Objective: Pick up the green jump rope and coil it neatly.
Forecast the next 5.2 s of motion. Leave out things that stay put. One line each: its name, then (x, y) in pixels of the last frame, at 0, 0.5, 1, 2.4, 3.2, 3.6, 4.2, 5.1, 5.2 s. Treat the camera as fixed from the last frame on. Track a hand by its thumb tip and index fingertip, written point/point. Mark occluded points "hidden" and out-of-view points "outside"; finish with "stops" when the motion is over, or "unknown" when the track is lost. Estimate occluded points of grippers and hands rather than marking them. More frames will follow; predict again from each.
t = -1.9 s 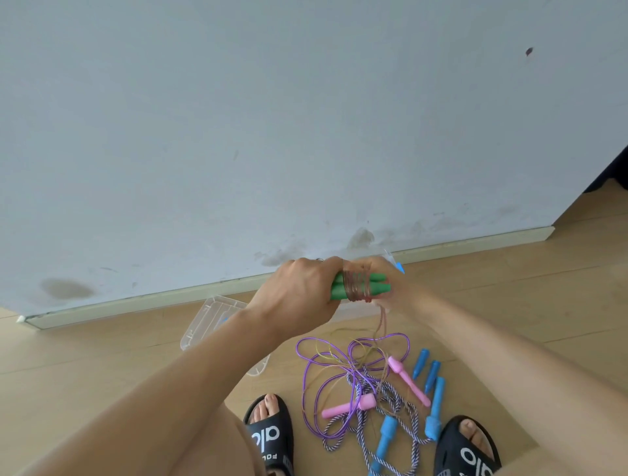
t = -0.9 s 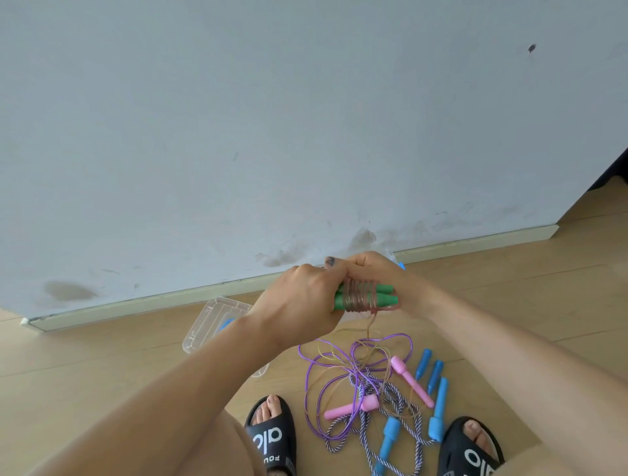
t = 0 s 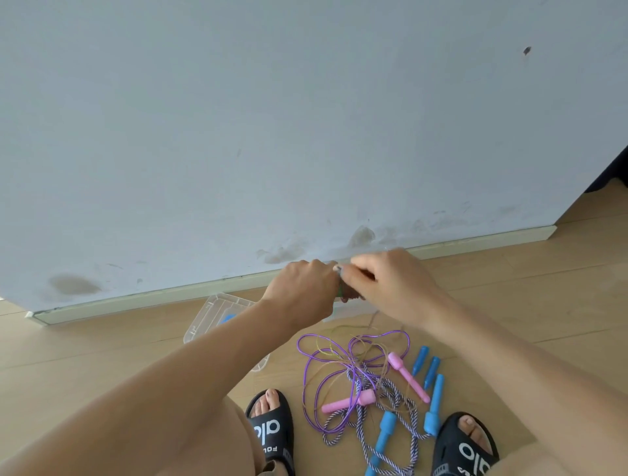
green-handled jump rope with reddish cord: (342, 286) (361, 284) (327, 277) (345, 275) (325, 277) (341, 277) (348, 280) (347, 260) (344, 259)
left hand: (317, 282)/(326, 274) (338, 286)/(335, 281) (308, 272)/(311, 268) (326, 280)/(324, 277) (310, 268)/(311, 269) (314, 277)/(315, 272) (366, 283)/(347, 283) (341, 242)/(361, 257) (340, 241)/(359, 261)
right hand: (339, 264)/(376, 283) (351, 283)/(369, 293) (332, 265)/(373, 283) (343, 243)/(373, 266) (332, 263)/(367, 274) (340, 245)/(361, 270) (349, 252)/(365, 281) (373, 242)/(375, 269) (374, 244)/(374, 272)

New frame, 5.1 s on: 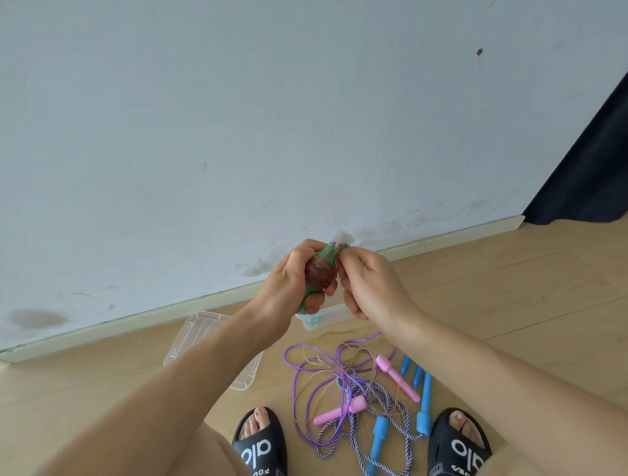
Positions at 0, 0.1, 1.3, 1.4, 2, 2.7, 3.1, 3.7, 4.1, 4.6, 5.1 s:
green-handled jump rope with reddish cord: (319, 271) (316, 270) (312, 269) (315, 267) (324, 265) (319, 257) (322, 258) (321, 260) (318, 261) (319, 264) (322, 265)
left hand: (312, 253)/(333, 266) (311, 252)/(331, 271) (315, 251)/(329, 268) (317, 250)/(331, 270) (321, 249)/(341, 260) (320, 242)/(339, 258) (321, 242)/(337, 260) (314, 243)/(332, 255) (310, 245)/(324, 262) (311, 245)/(328, 261) (308, 252)/(326, 260)
right hand: (344, 251)/(348, 278) (344, 252)/(348, 281) (349, 235)/(364, 232) (348, 236)/(367, 232) (350, 225)/(360, 227) (340, 239)/(336, 239) (344, 239)/(343, 238) (346, 243)/(342, 236) (342, 244)/(340, 240) (343, 247)/(345, 247) (340, 250)/(331, 253)

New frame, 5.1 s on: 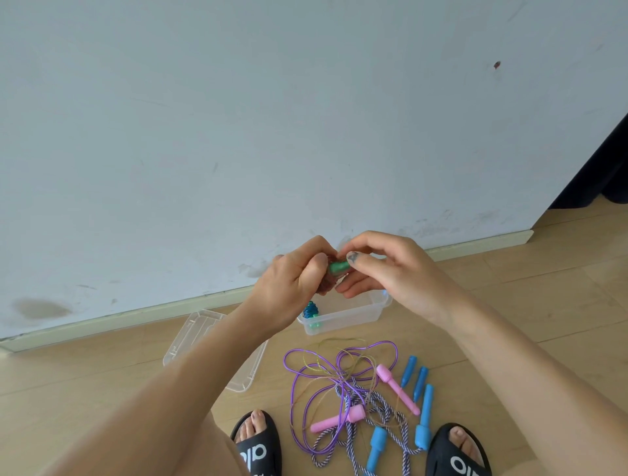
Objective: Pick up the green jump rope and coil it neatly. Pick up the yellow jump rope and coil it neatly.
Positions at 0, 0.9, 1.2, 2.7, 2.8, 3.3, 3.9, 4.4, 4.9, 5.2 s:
green-handled jump rope with reddish cord: (332, 272) (337, 289) (340, 293) (330, 310) stops
yellow jump rope with blue handles: (354, 367) (354, 367) (354, 367) (354, 367) (354, 367) (332, 360) (330, 338) (344, 271) (319, 245) (318, 237)
left hand: (317, 258)/(335, 268) (325, 277)/(321, 281) (329, 281)/(323, 291) (300, 296)/(289, 294) (296, 293)/(289, 291) (295, 344)/(299, 334) (319, 332)/(312, 340) (342, 283)/(343, 288) (271, 225)/(254, 256) (272, 227)/(259, 255)
right hand: (351, 258)/(341, 261) (348, 273)/(342, 268) (350, 280)/(348, 275) (337, 291)/(339, 291) (342, 281)/(343, 278) (325, 369)/(325, 358) (339, 334)/(349, 338) (347, 285)/(343, 290) (358, 274)/(369, 294) (355, 283)/(371, 301)

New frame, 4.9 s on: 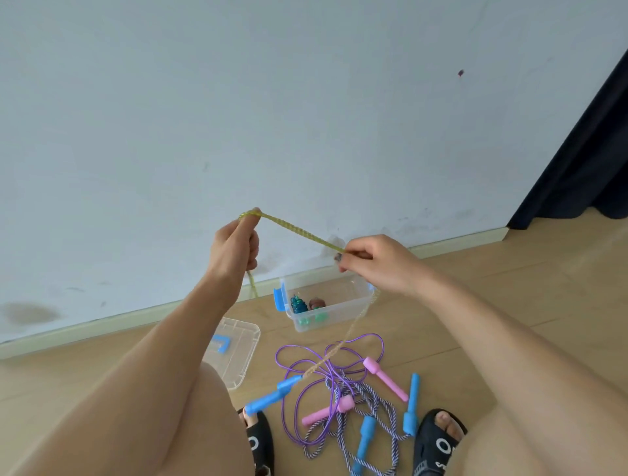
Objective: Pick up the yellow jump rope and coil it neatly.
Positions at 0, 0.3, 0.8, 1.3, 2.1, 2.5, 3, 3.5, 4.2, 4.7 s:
yellow jump rope with blue handles: (302, 233) (302, 226) (321, 264) (297, 264) (302, 262) (339, 290) (339, 272) (320, 302) (314, 279) (303, 262)
left hand: (257, 212)/(241, 240) (258, 214)/(246, 240) (327, 269)/(329, 273) (248, 250)/(239, 263) (247, 248)/(242, 264) (324, 272)/(312, 290) (307, 274)/(296, 259) (333, 317)/(333, 309) (310, 288)/(292, 294) (300, 278)/(285, 284)
right hand: (338, 256)/(348, 273) (335, 263)/(350, 279) (327, 249)/(331, 274) (334, 266)/(348, 285) (342, 267)/(352, 283) (330, 270)/(330, 290) (334, 264)/(330, 278) (335, 265)/(321, 273) (333, 250)/(351, 234) (323, 241)/(324, 256)

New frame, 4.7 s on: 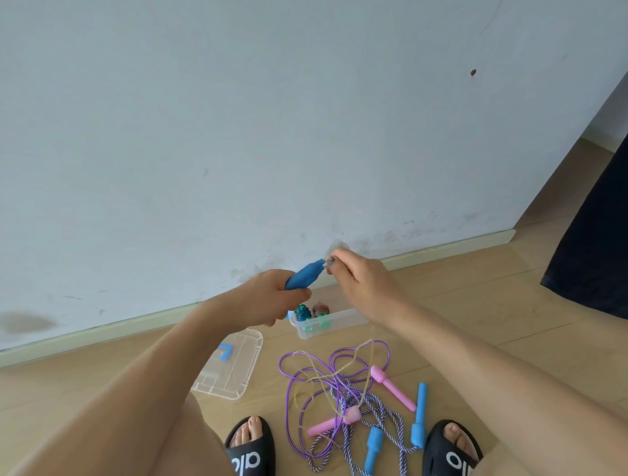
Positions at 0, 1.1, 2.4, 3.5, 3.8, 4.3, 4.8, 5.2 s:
yellow jump rope with blue handles: (309, 274) (311, 323) (334, 323) (308, 290) (322, 307) (335, 316) (313, 284) (303, 293)
left hand: (307, 293)/(291, 299) (329, 334)/(297, 310) (340, 324)/(317, 334) (314, 295)/(304, 290) (315, 310)/(315, 298) (327, 324)/(320, 305) (307, 297)/(295, 302) (290, 297)/(280, 299)
right hand: (332, 254)/(332, 270) (323, 319)/(335, 330) (319, 301)/(333, 309) (314, 278)/(340, 300) (306, 278)/(326, 298) (308, 282)/(327, 292) (326, 286)/(321, 313) (302, 319)/(313, 328)

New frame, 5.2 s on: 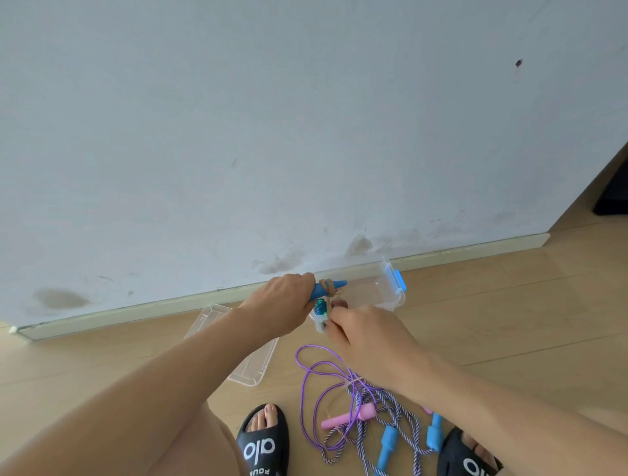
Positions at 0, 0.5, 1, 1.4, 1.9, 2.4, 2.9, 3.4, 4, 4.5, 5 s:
yellow jump rope with blue handles: (327, 288) (355, 307) (334, 279) (319, 299) (353, 311) (313, 283) (341, 305) (351, 297) (323, 299) (361, 301) (338, 267)
left hand: (313, 291)/(303, 292) (339, 308)/(331, 301) (327, 290)/(313, 291) (305, 299)/(301, 296) (336, 309)/(335, 300) (303, 281)/(292, 281) (325, 295)/(326, 282) (333, 298)/(328, 288) (289, 292)/(297, 289) (338, 303)/(336, 280) (324, 286)/(320, 269)
right hand: (326, 314)/(336, 323) (331, 266)/(372, 275) (339, 288)/(352, 322) (313, 305)/(345, 320) (333, 281)/(360, 297) (320, 311)/(335, 341) (324, 263)/(358, 281) (326, 277)/(347, 296) (306, 328)/(330, 347) (328, 259)/(363, 277) (331, 296)/(351, 318)

